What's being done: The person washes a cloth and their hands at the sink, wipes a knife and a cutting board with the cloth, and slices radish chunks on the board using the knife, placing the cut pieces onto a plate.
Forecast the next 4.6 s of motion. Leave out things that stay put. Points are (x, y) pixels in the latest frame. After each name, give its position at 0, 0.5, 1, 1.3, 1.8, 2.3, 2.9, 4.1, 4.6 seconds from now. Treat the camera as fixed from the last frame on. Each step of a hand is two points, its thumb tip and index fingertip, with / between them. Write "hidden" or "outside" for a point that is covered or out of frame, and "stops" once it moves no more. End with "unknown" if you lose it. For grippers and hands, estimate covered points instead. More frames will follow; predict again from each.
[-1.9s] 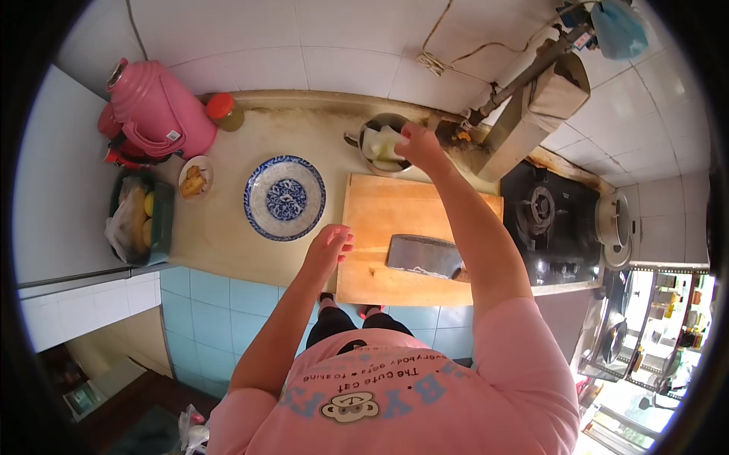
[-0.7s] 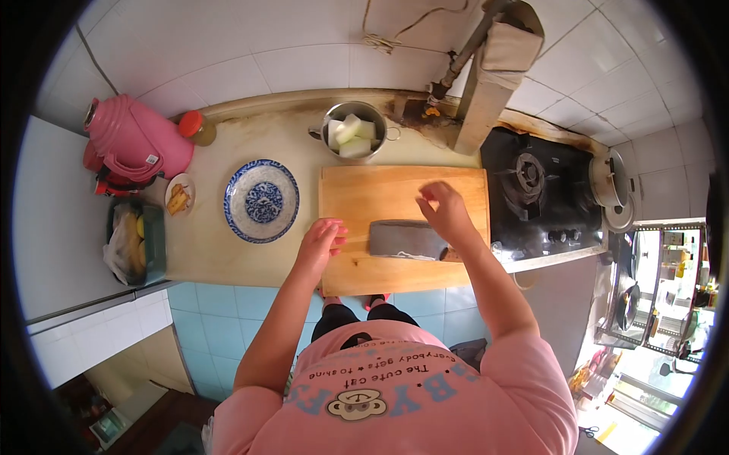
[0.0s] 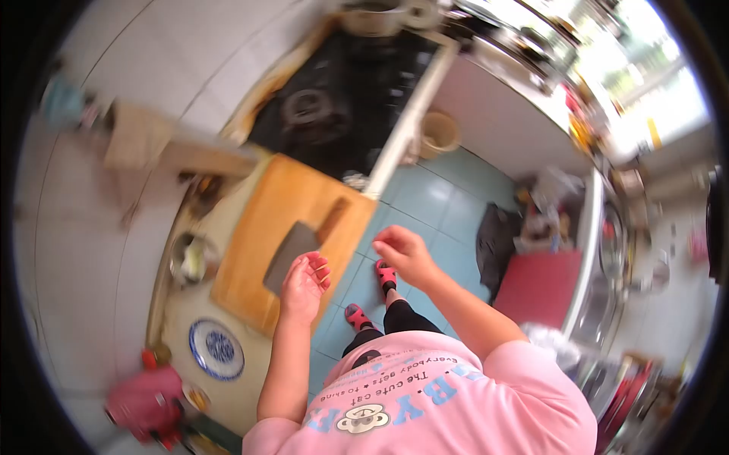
small white cloth: (661, 274) (661, 274) (661, 274) (661, 270) (645, 257) (603, 250) (598, 251) (607, 247) (615, 245)
left hand: (303, 258)/(314, 254) (536, 239)/(538, 243) (603, 213)/(603, 218) (621, 203)/(620, 208) (626, 216)/(625, 221) (610, 240)/(606, 244) (609, 244)/(604, 251) (625, 229)/(615, 234) (628, 234)/(622, 232)
right hand: (374, 245)/(375, 245) (568, 255)/(565, 255) (650, 268)/(651, 270) (669, 260)/(667, 271) (654, 258)/(654, 262) (610, 255)/(610, 254) (602, 255)/(603, 257) (608, 259)/(608, 260) (619, 253)/(618, 256)

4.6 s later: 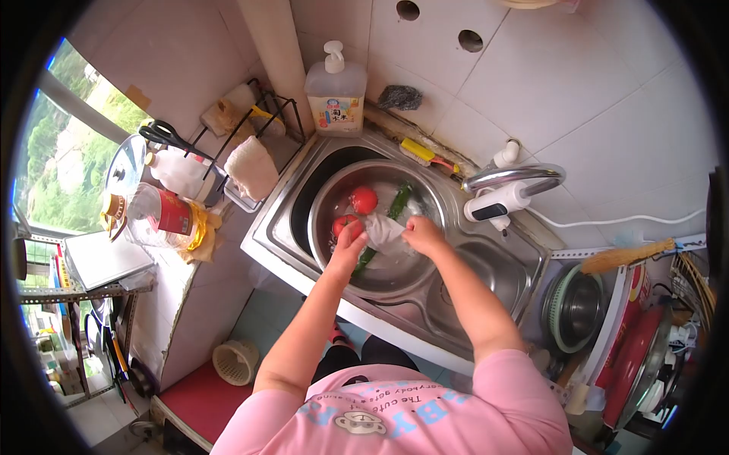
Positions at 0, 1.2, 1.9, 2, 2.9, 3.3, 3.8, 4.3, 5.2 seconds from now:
small white cloth: (384, 233) (391, 231) (413, 241) (425, 238) hidden hidden (371, 224) (389, 260) outside
left hand: (367, 232)/(360, 220) (398, 238)/(400, 201) (391, 196)/(427, 191) (398, 196)/(441, 191) (406, 204)/(404, 213) (381, 207)/(379, 215) (339, 191)/(351, 200) (322, 231)/(361, 221) (224, 428)/(242, 420)
right hand: (403, 232)/(410, 231) (409, 230)/(403, 215) (413, 227)/(386, 234) (426, 221)/(390, 229) (374, 238)/(379, 231) (379, 245)/(379, 244) (406, 234)/(401, 224) (413, 231)/(396, 225) outside

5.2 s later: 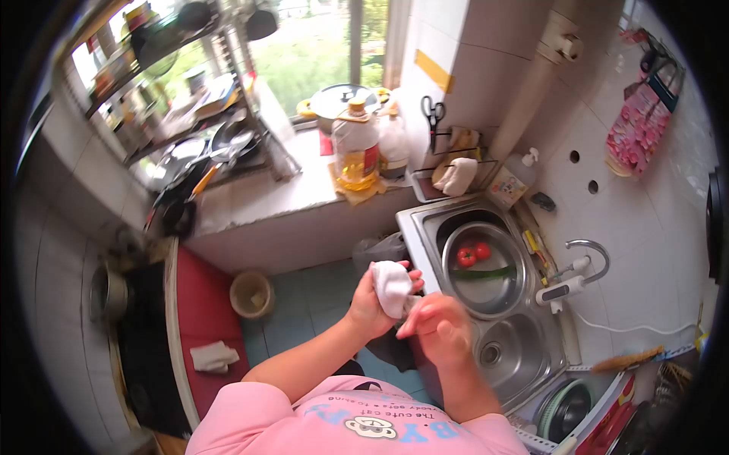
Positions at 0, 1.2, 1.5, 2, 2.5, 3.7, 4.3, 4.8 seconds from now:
small white cloth: (391, 287) outside outside outside outside outside hidden hidden
left hand: (372, 263)/(408, 262) outside outside outside outside outside unknown
right hand: (446, 324)/(426, 313) outside outside outside outside outside unknown

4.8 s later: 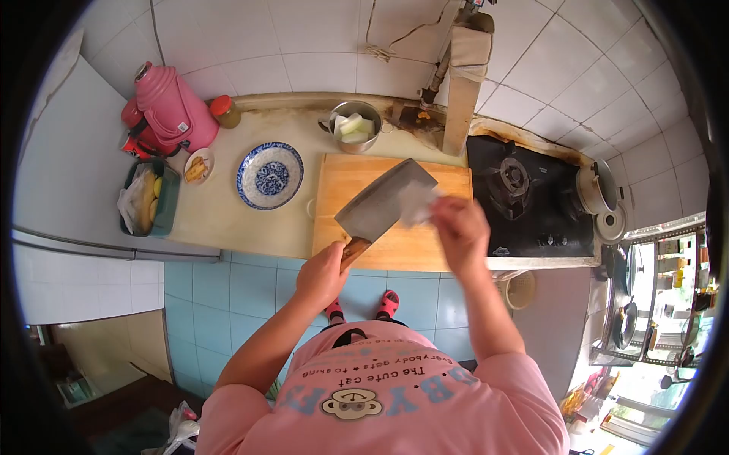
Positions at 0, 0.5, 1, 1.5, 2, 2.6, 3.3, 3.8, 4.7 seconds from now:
small white cloth: (416, 202) (392, 217) (388, 210) (335, 217) (383, 196) (445, 217) (463, 178) (404, 201) (378, 160)
cleaver with wooden handle: (385, 201) (389, 208) (379, 207) (392, 213) (370, 225) (330, 204) (321, 209) (318, 205) (297, 214)
left hand: (348, 267)/(340, 247) (340, 270)/(341, 248) (330, 266)/(332, 246) (330, 266)/(333, 254) (322, 277)/(323, 256) (296, 274)/(291, 257) (298, 274)/(290, 259) (302, 269)/(291, 255) (280, 284)/(268, 270)
right hand: (437, 216)/(435, 208) (407, 223)/(397, 213) (407, 239)/(402, 228) (349, 225)/(343, 215) (396, 203)/(388, 189) (456, 208)/(464, 198) (463, 179)/(467, 178) (413, 204)/(411, 197) (382, 167)/(381, 161)

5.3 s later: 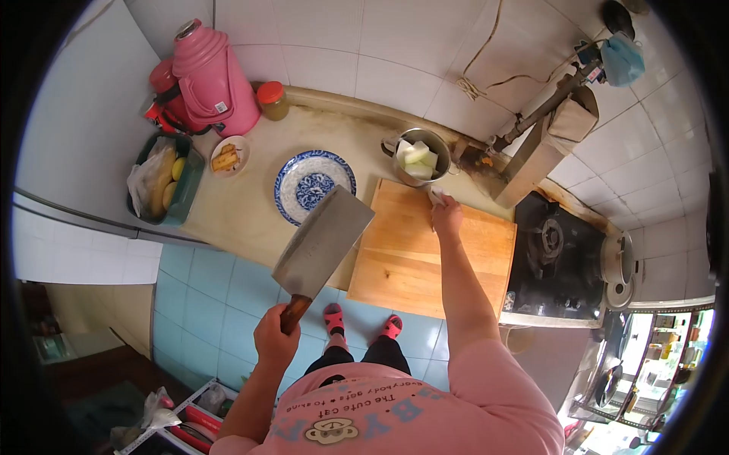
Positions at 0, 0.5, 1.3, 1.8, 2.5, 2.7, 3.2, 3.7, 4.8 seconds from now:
small white cloth: (435, 197) (381, 184) (385, 199) (382, 307) (411, 269) (449, 202) (442, 276) (425, 271) (497, 308)
cleaver with wooden handle: (323, 241) (314, 236) (327, 246) (364, 239) (390, 218) (401, 213) (404, 214) (422, 223) (431, 231)
left hand: (295, 323)/(284, 306) (289, 315)/(278, 299) (303, 323)/(292, 308) (336, 311)/(328, 297) (353, 286)/(348, 268) (357, 282)/(353, 262) (355, 276)/(353, 258) (365, 275)/(366, 259) (366, 276)/(368, 259)
right hand: (438, 203)/(438, 195) (390, 190)/(387, 179) (398, 202)/(390, 198) (390, 300)/(384, 304) (423, 267)/(416, 268) (455, 209)/(448, 203) (454, 280)/(449, 273) (436, 284)/(430, 272) (491, 317)/(499, 304)

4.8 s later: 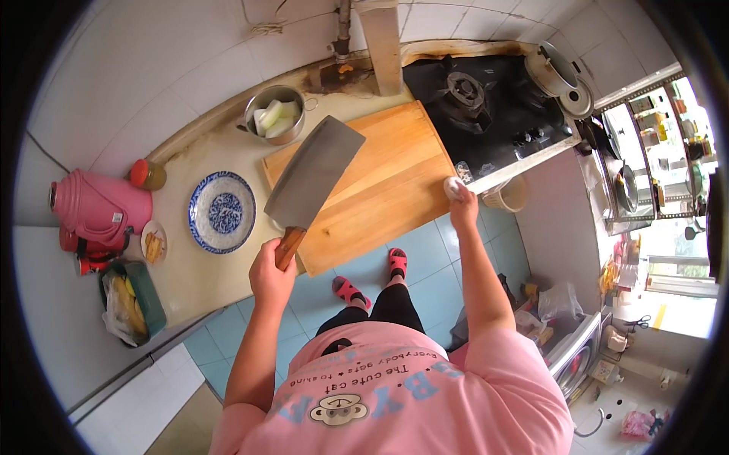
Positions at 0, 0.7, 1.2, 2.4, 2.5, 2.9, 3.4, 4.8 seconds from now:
small white cloth: (453, 188) (303, 246) (370, 241) (382, 199) (337, 243) (414, 122) hidden (548, 305)
cleaver with wooden handle: (314, 173) (289, 189) (295, 194) (296, 187) (291, 186) (266, 196) (248, 212) (467, 200)
left hand: (291, 254)/(279, 240) (278, 273)/(264, 260) (296, 275)/(282, 267) (298, 270)/(282, 262) (294, 271)/(277, 261) (272, 280)/(256, 272) (263, 294)/(245, 287) (427, 252)/(426, 237)
right hand: (454, 200)/(452, 183) (315, 241)/(298, 234) (381, 244)/(374, 245) (391, 211)/(381, 201) (355, 249)/(340, 246) (412, 127)/(414, 115) (279, 193)/(271, 190) (554, 307)/(550, 301)

